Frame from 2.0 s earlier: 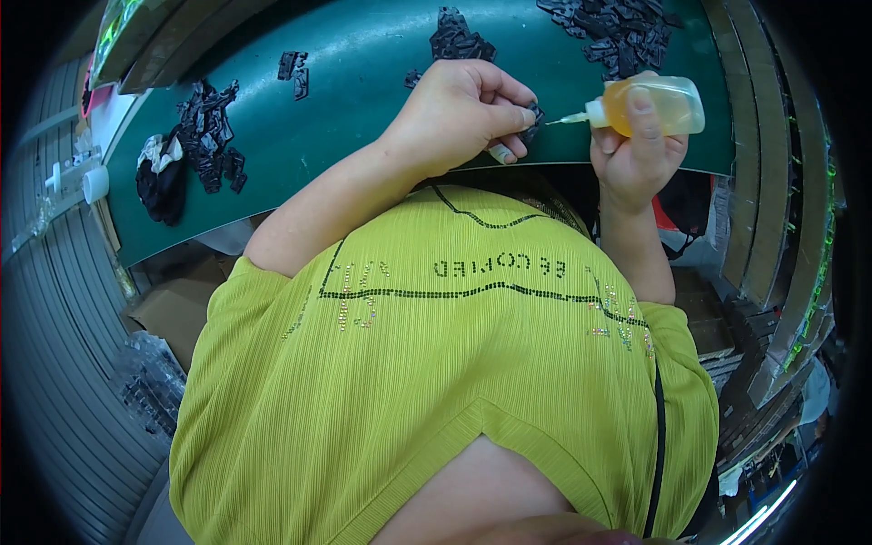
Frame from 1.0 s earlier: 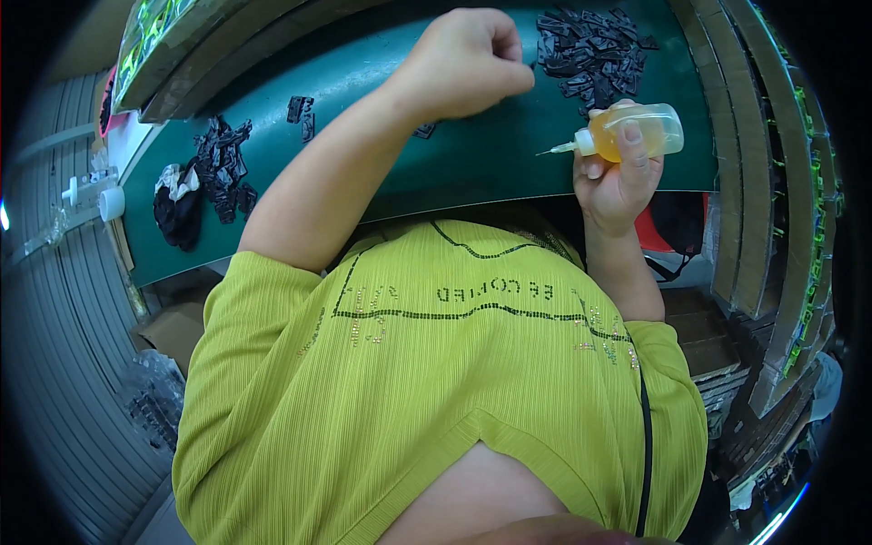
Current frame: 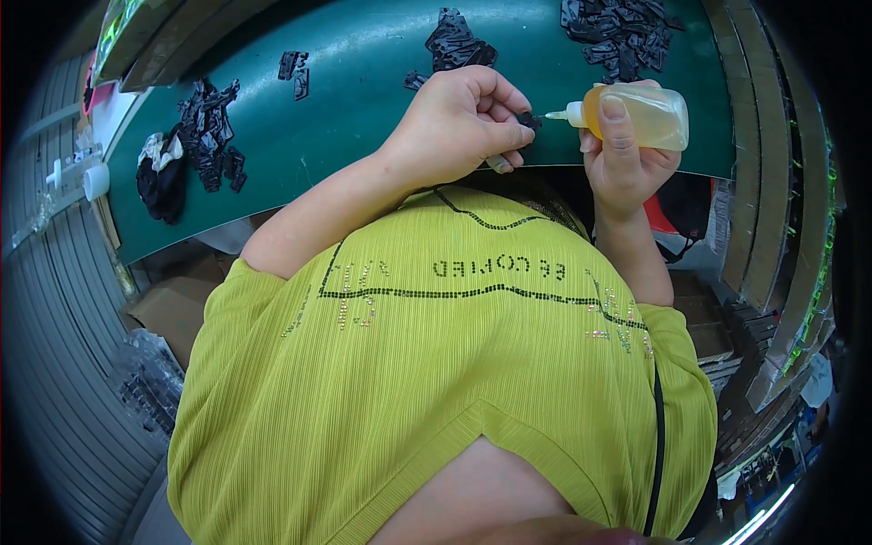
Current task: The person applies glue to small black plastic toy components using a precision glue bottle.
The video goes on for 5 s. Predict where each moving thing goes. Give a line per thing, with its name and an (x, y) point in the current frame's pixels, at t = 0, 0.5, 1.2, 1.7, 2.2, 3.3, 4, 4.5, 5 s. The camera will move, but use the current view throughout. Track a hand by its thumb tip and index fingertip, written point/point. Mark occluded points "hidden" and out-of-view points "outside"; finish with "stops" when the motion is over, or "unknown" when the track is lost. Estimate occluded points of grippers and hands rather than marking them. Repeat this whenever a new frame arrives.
translucent glue bottle with needle tip: (632, 116) (646, 115) (620, 124) (660, 111) (674, 70) (346, 40) (343, 40) (335, 64) (336, 64)
small black plastic part: (529, 123) (524, 123) (530, 123) (458, 53) hidden hidden hidden hidden hidden
small black plastic part: hidden hidden hidden hidden (242, 83) (346, 112) stops
left hand: (528, 133)/(520, 113) (526, 128)/(522, 111) (528, 124)/(523, 108) (458, 69)/(455, 46) (237, 87)/(226, 80) (341, 111)/(341, 99) stops
right hand: (606, 103)/(612, 99) (627, 103)/(632, 99) (586, 117)/(596, 111) (656, 107)/(654, 88) (678, 64)/(656, 39) (322, 57)/(330, 47) (322, 62)/(327, 44) (317, 80)/(323, 65) (320, 91)/(324, 63)

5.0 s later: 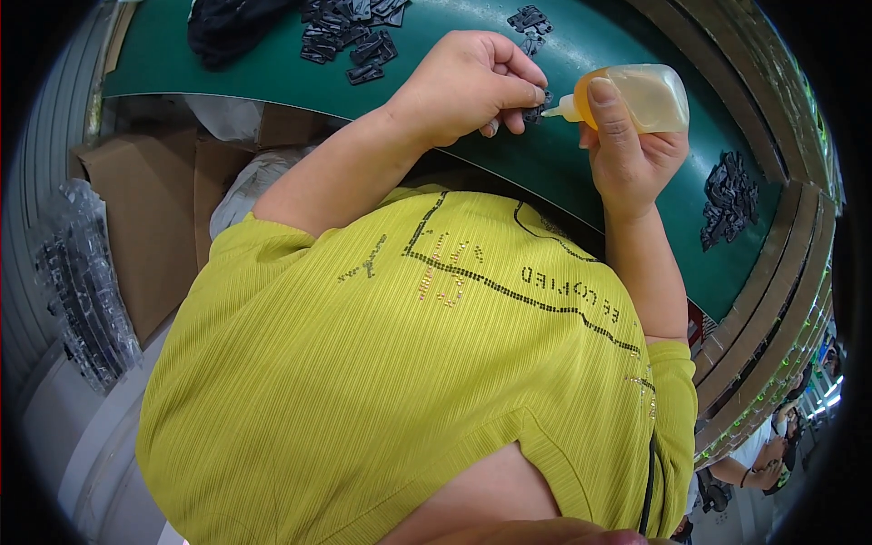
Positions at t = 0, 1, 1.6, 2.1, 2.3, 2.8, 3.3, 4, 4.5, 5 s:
translucent glue bottle with needle tip: (628, 98) (670, 94) (648, 91) (640, 87) (641, 85) (626, 94) (617, 90) (667, 89) (654, 91) (644, 91)
small black plastic part: hidden outside (534, 105) (536, 104) (537, 103) (533, 106) (532, 103) (543, 92) hidden hidden
small black plastic part: hidden hidden hidden hidden hidden hidden hidden (401, 1) (534, 100) (534, 104)
left hand: (543, 95)/(542, 86) outside (531, 100)/(535, 90) unknown
right hand: (596, 98)/(608, 78) (660, 85)/(661, 77) (618, 85)/(624, 71) (608, 81)/(621, 64) (609, 80)/(620, 62) (596, 91)/(600, 76) (586, 85)/(599, 68) (658, 78)/(660, 73) (633, 82)/(631, 69) (612, 84)/(621, 71)

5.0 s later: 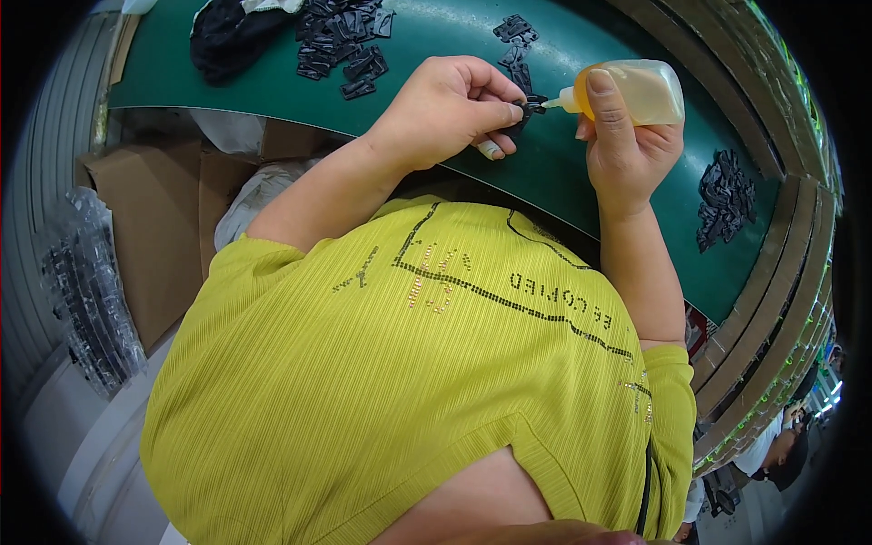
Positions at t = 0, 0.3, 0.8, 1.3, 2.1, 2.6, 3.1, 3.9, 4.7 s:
translucent glue bottle with needle tip: (627, 93) (625, 91) (606, 99) (597, 96) (643, 91) (648, 87) (653, 88) (631, 89) (618, 95)
small black plastic part: hidden hidden hidden hidden (403, 16) (512, 127) (525, 107) (526, 109) (522, 113)
left hand: (520, 111)/(522, 103) (518, 111)/(520, 103) (522, 105)/(521, 99) (521, 104)/(520, 98) (403, 24)/(376, 20) (515, 145)/(488, 121) (518, 111)/(512, 98) (524, 108)/(529, 98) (527, 103)/(528, 95)
right hand: (594, 88)/(604, 74) (596, 85)/(602, 71) (576, 100)/(582, 84) (559, 98)/(573, 79) (630, 81)/(630, 74) (635, 80)/(635, 70) (644, 77)/(644, 72) (602, 83)/(607, 72) (593, 89)/(596, 77)

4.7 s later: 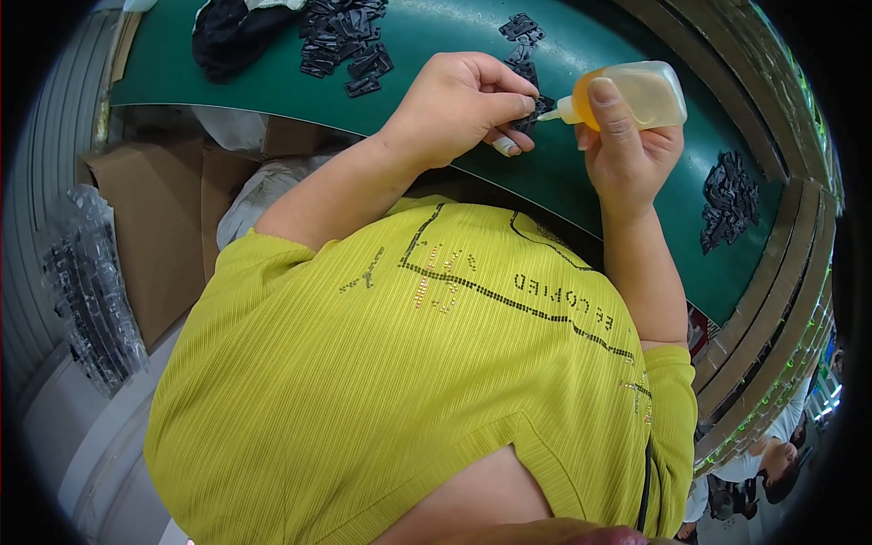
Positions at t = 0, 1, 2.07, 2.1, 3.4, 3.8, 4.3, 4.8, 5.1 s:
translucent glue bottle with needle tip: (625, 97) (666, 95) (630, 88) (630, 88) (605, 96) (612, 85) (655, 87) (647, 79) (644, 84)
small black plastic part: (529, 113) (501, 58) (501, 58) (501, 58) (501, 58) (501, 58) hidden hidden hidden
small black plastic part: hidden hidden hidden hidden hidden hidden hidden (465, 82) (514, 103)
left hand: (533, 103)/(535, 95) (464, 75)/(454, 49) (517, 114)/(522, 100) (517, 115)/(522, 100) (523, 109)/(522, 99) (519, 103)/(518, 93) (384, 68)/(376, 44) (469, 88)/(455, 80) (518, 106)/(516, 90)
right hand: (601, 91)/(604, 78) (658, 81)/(659, 75) (609, 79)/(607, 70) (607, 79)/(605, 70) (573, 96)/(579, 80) (584, 83)/(588, 69) (645, 76)/(647, 70) (637, 70)/(639, 62) (629, 72)/(629, 65)

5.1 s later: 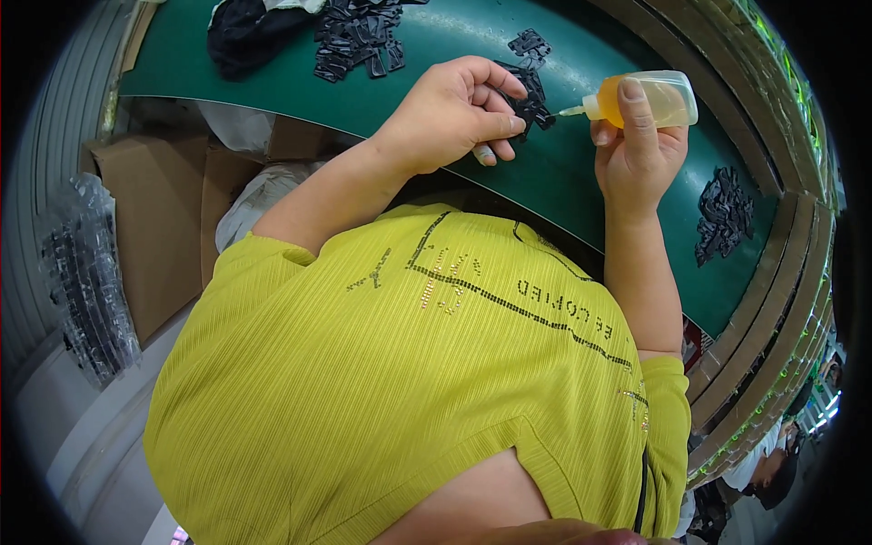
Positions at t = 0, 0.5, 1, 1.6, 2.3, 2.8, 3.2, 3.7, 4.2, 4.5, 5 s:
translucent glue bottle with needle tip: (644, 101) (629, 104) (639, 105) (612, 110) (651, 95) (655, 100) (649, 96) (639, 100) (625, 102) (634, 102) (611, 108)
small black plastic part: hidden hidden hidden hidden hidden hidden (447, 58) (526, 123) stops
left hand: (523, 119)/(521, 104) (525, 127)/(525, 110) (523, 127)/(522, 110) (523, 121)/(521, 106) (520, 113)/(520, 101) (412, 53)/(380, 50) (433, 64)/(417, 54) (526, 123)/(528, 111) unknown
right hand: (631, 89)/(630, 83) (606, 96)/(607, 88) (616, 96)/(621, 84) (583, 110)/(585, 97) (649, 87)/(642, 79) (652, 87)/(644, 83) (643, 84)/(640, 79) (625, 90)/(623, 82) (603, 96)/(603, 84) (608, 94)/(610, 84) (585, 107)/(585, 92)

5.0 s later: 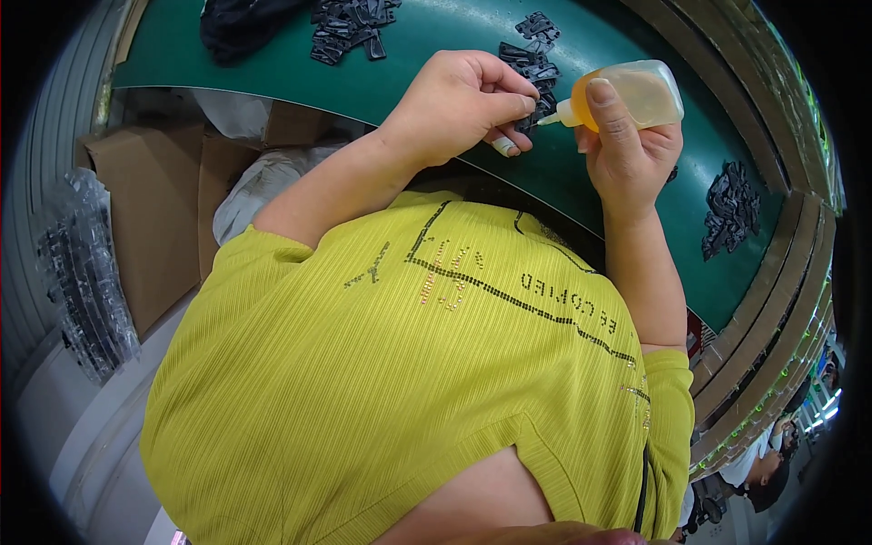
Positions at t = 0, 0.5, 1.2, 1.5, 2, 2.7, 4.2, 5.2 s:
translucent glue bottle with needle tip: (624, 95) (620, 93) (661, 88) (660, 88) (660, 87) (655, 94) (627, 94) (666, 92)
small black plastic part: hidden hidden hidden (392, 46) (398, 51) (538, 109) hidden hidden
right hand: (597, 94)/(597, 79) (586, 90)/(594, 76) (656, 79)/(654, 72) (651, 76)/(652, 72) (651, 74)/(650, 70) (635, 80)/(632, 74) (603, 90)/(605, 76) (656, 81)/(659, 77)

